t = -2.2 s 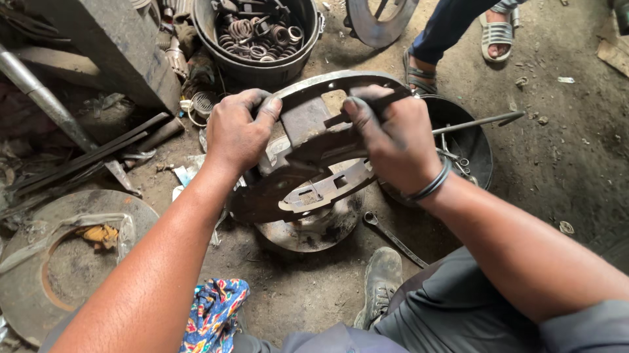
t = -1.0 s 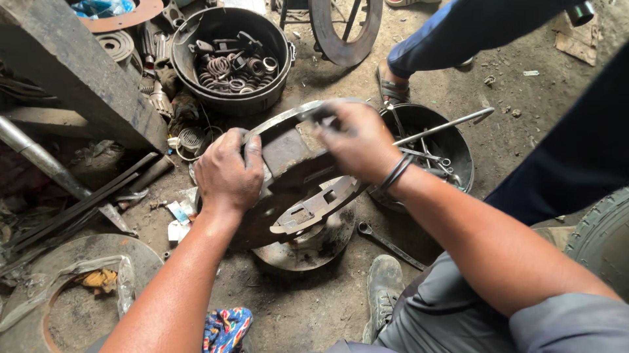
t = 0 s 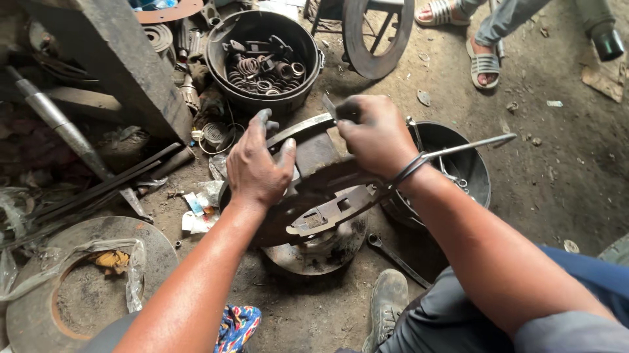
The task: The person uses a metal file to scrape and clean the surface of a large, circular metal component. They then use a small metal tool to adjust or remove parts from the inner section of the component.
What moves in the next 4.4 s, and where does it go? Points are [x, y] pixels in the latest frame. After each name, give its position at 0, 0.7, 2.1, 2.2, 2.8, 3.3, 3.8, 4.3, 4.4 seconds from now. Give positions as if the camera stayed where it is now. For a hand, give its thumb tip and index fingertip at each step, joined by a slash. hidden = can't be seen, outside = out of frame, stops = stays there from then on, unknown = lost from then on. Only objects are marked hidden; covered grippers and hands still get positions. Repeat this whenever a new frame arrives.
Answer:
large circular metal clutch cover: [310, 181] [321, 177] [335, 174] [332, 174] [330, 174] [328, 173] [324, 174] [322, 168] [324, 167]
small flat metal file: [331, 106] [373, 105] [395, 107] [407, 116] [405, 120] [354, 94] [281, 118] hidden hidden
left hand: [287, 143]/[265, 112] [287, 138]/[273, 123] [278, 129]/[268, 124] [278, 131]/[268, 122] [275, 129]/[266, 125] [279, 129]/[268, 121] [235, 116]/[251, 114] [203, 97]/[222, 95] [202, 97]/[221, 94]
right hand: [339, 122]/[336, 115] [380, 117]/[370, 111] [394, 118]/[389, 108] [402, 116]/[400, 109] [404, 126]/[400, 114] [366, 116]/[360, 103] [303, 132]/[302, 127] [285, 145]/[287, 145] [279, 154]/[279, 155]

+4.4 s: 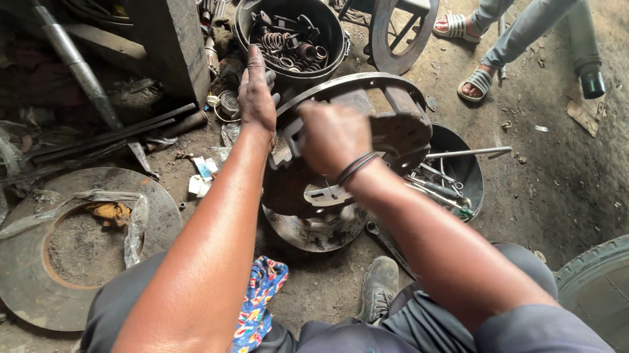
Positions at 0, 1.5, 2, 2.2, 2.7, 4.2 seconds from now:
small flat metal file: hidden hidden [381, 72] [301, 98] [426, 80] [395, 107]
left hand: [249, 51]/[257, 55] [268, 50]/[277, 73] [289, 60]/[283, 85] [284, 57]/[283, 84] [297, 110]/[268, 109] [322, 94]/[296, 107]
right hand: [316, 121]/[315, 122] [350, 101]/[346, 97] [384, 79]/[382, 72] [330, 113]/[326, 113] [431, 98]/[429, 87] [402, 107]/[393, 112]

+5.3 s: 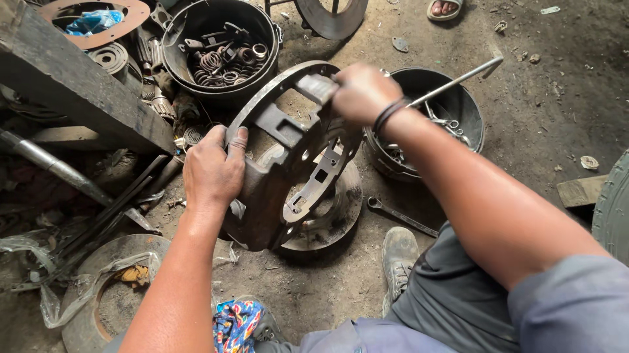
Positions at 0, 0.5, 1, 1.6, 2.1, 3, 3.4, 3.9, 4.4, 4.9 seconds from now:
large circular metal clutch cover: [287, 157] [286, 156] [279, 159] [268, 164] [265, 166] [269, 167] [275, 167] [273, 170] [270, 167] [267, 159]
small flat metal file: [329, 86] [338, 82] [318, 106] [297, 116] [282, 133] [276, 151] [338, 115] [313, 96] [277, 123] [247, 160]
left hand: [243, 128]/[229, 146] [240, 127]/[228, 146] [234, 127]/[220, 144] [230, 127]/[219, 148] [217, 119]/[218, 150] [219, 119]/[224, 147] [221, 120]/[224, 140] [219, 122]/[222, 145] [215, 117]/[220, 141] [212, 116]/[219, 132]
right hand: [338, 91]/[336, 94] [352, 95]/[352, 97] [328, 109]/[332, 113] [307, 121]/[316, 119] [296, 136]/[301, 138] [294, 155]/[299, 165] [346, 85]/[335, 97] [326, 110]/[313, 117] [301, 126]/[283, 110] [283, 180]/[253, 158]

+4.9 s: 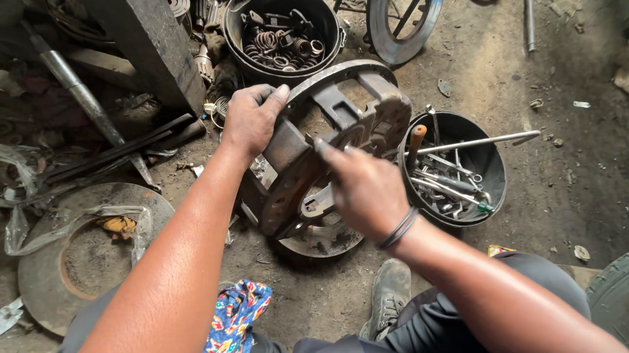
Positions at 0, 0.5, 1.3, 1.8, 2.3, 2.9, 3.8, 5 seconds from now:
large circular metal clutch cover: [319, 147] [321, 146] [322, 144] [323, 144] [320, 156] [312, 169] [328, 134] [319, 144]
small flat metal file: [313, 141] [299, 140] [279, 164] [230, 77] outside outside [282, 142] [310, 135]
left hand: [286, 88]/[283, 106] [286, 85]/[283, 111] [288, 98]/[291, 104] [292, 103]/[289, 108] [296, 99]/[292, 103] [298, 105]/[291, 105] [276, 73]/[289, 96] [280, 77]/[286, 102]
right hand: [340, 173]/[320, 142] [326, 177]/[303, 152] [304, 175]/[296, 164] [302, 169]/[294, 167] [230, 23]/outside outside [308, 155]/[304, 150] [331, 163]/[317, 136]

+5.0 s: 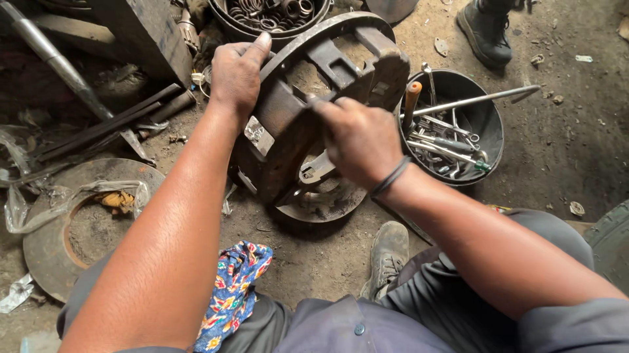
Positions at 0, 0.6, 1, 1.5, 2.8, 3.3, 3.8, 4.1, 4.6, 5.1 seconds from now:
large circular metal clutch cover: [314, 108] [317, 106] [322, 101] [318, 100] [322, 99] [325, 98] stops
small flat metal file: [303, 96] [300, 92] [303, 90] [318, 68] [396, 39] [403, 54] [425, 60] [420, 63] [413, 72] [415, 65]
left hand: [266, 35]/[275, 64] [272, 37]/[277, 64] [276, 42]/[275, 58] [273, 40]/[278, 59] [287, 44]/[268, 64] [287, 43]/[269, 65] [283, 45]/[262, 65] [282, 45]/[261, 61] [282, 48]/[262, 63] [286, 50]/[268, 60]
right hand: [327, 125]/[310, 97] [324, 121]/[307, 95] [328, 128]/[313, 93] [332, 103]/[322, 84] [400, 77]/[398, 66] [405, 74]/[407, 62] [418, 76]/[420, 68] [418, 80]/[417, 73] [429, 72]/[416, 60] [426, 74]/[414, 59]

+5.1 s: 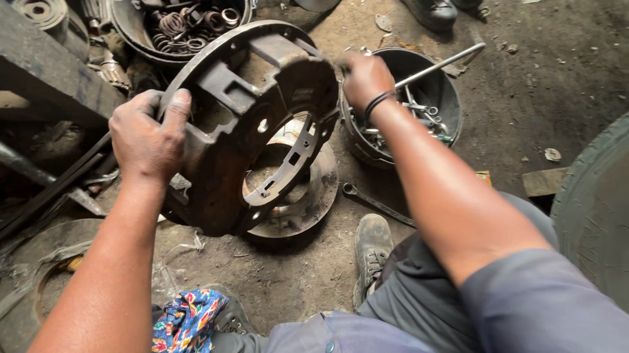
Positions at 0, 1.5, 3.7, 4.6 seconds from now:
large circular metal clutch cover: [251, 127] [246, 139] [268, 141] [253, 144]
small flat metal file: [342, 66] [351, 52] hidden [350, 82]
left hand: [186, 91]/[173, 104] [187, 92]/[179, 124] [194, 104]/[185, 117] [187, 87]/[177, 104]
right hand: [355, 73]/[340, 60] [350, 64]/[340, 50] [362, 67]/[364, 73] [354, 75]/[353, 75]

